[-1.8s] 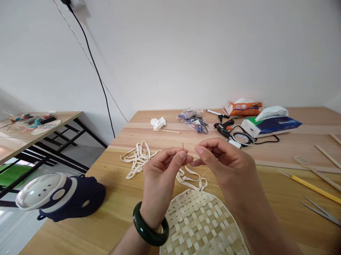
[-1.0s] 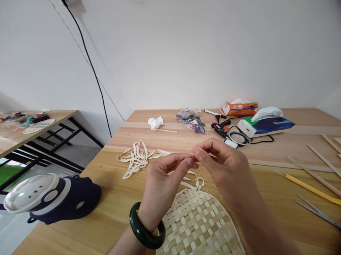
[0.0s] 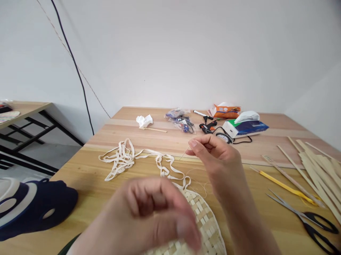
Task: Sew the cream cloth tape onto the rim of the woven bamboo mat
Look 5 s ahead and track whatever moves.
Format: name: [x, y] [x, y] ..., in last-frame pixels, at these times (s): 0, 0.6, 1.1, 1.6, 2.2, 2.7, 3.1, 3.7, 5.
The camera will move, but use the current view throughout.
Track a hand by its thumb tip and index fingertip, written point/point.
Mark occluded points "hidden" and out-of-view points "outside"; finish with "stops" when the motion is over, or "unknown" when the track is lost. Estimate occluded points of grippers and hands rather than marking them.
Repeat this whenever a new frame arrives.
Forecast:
sewing needle with thread: [184, 153] [173, 161] [171, 166] [174, 166] [178, 163] [179, 162] [179, 163] [150, 180] [164, 200]
left hand: [192, 200]/[183, 213] [175, 157]/[177, 151] [172, 156]/[174, 157] [171, 150]/[175, 149] [163, 147]/[165, 156] [164, 148]/[169, 140] [158, 159]/[160, 150] [197, 249]/[194, 222] [164, 211]/[145, 195]
right hand: [189, 139]/[191, 146] [175, 150]/[178, 160] [172, 154]/[175, 165] [176, 152]/[178, 162] [179, 150]/[181, 159] [183, 146]/[184, 154] [183, 147]/[185, 153] [153, 169]/[154, 176] [166, 193]/[167, 195]

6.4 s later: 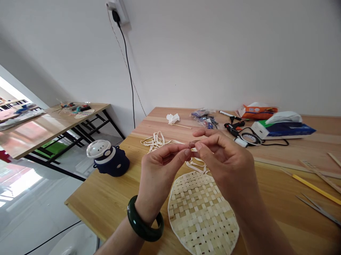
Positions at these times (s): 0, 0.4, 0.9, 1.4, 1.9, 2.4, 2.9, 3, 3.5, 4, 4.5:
right hand: [196, 144]/[196, 151] [198, 145]/[198, 150] [198, 145]/[198, 151] [196, 146]/[197, 152] [195, 148]/[196, 154] [195, 147]/[196, 153] [195, 147]/[196, 153] [195, 147]/[196, 153] [195, 146]/[195, 152] [193, 147]/[192, 152] [191, 148]/[189, 153]

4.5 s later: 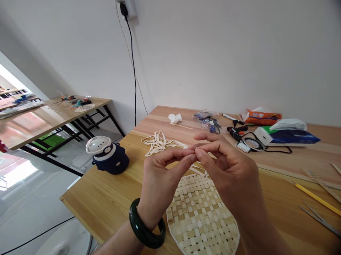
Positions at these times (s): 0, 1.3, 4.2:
sewing needle with thread: [196, 152] [186, 172] [287, 219]
left hand: [199, 156]/[198, 154] [183, 158]/[185, 162] [182, 185]/[182, 176]
right hand: [199, 152]/[197, 157] [183, 161]/[176, 164] [301, 227]/[290, 221]

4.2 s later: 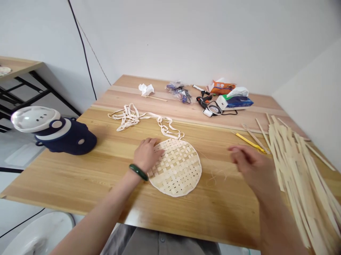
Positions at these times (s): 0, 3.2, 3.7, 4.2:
round woven bamboo mat: [175, 167] [180, 191] [183, 194] [187, 196]
sewing needle with thread: [230, 150] hidden [201, 174] [206, 177]
left hand: [160, 149]/[158, 142] [177, 170]/[181, 160] [176, 154]/[184, 147] [184, 144]/[189, 144]

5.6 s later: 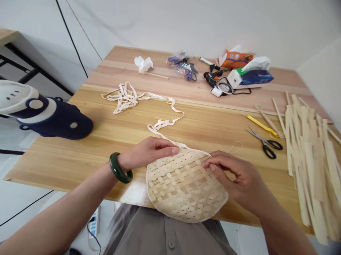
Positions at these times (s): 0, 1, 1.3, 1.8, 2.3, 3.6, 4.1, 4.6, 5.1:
round woven bamboo mat: [187, 184] [188, 188] [188, 187] [188, 185] [190, 189] [175, 166] [179, 178] [183, 187] [183, 190]
sewing needle with thread: [207, 165] [190, 144] [179, 146] [176, 142] [167, 100] hidden hidden hidden [202, 167]
left hand: [181, 151]/[182, 156] [187, 133]/[194, 137] [177, 125]/[173, 135] [176, 138]/[176, 141] [175, 102]/[173, 106] [188, 133]/[190, 132] [181, 151]/[181, 143] [192, 154]/[193, 155] [199, 136]/[194, 145]
right hand: [210, 166]/[205, 170] [181, 149]/[181, 153] [179, 148]/[175, 154] [176, 143]/[172, 148] [198, 117]/[191, 121] unknown

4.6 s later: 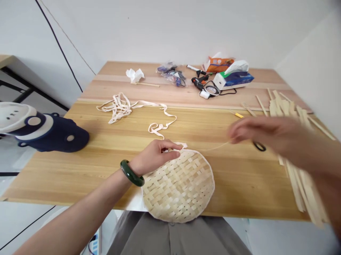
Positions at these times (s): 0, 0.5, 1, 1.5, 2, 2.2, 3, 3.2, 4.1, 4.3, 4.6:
round woven bamboo mat: [178, 185] [178, 188] [181, 182] stops
cream cloth tape: [144, 108] [143, 109] [147, 108] [147, 119] [140, 117] stops
sewing needle with thread: hidden [194, 163] [198, 158] [196, 157] [196, 157] [195, 156] stops
left hand: [183, 153]/[185, 154] [188, 135]/[184, 144] [133, 124]/[134, 125] [99, 160]/[98, 158] [85, 176]/[82, 175] [124, 160]/[128, 152] [170, 144]/[178, 142] [171, 143]/[178, 144] [168, 147]/[173, 148] [166, 147]/[173, 149] [166, 150]/[175, 150]

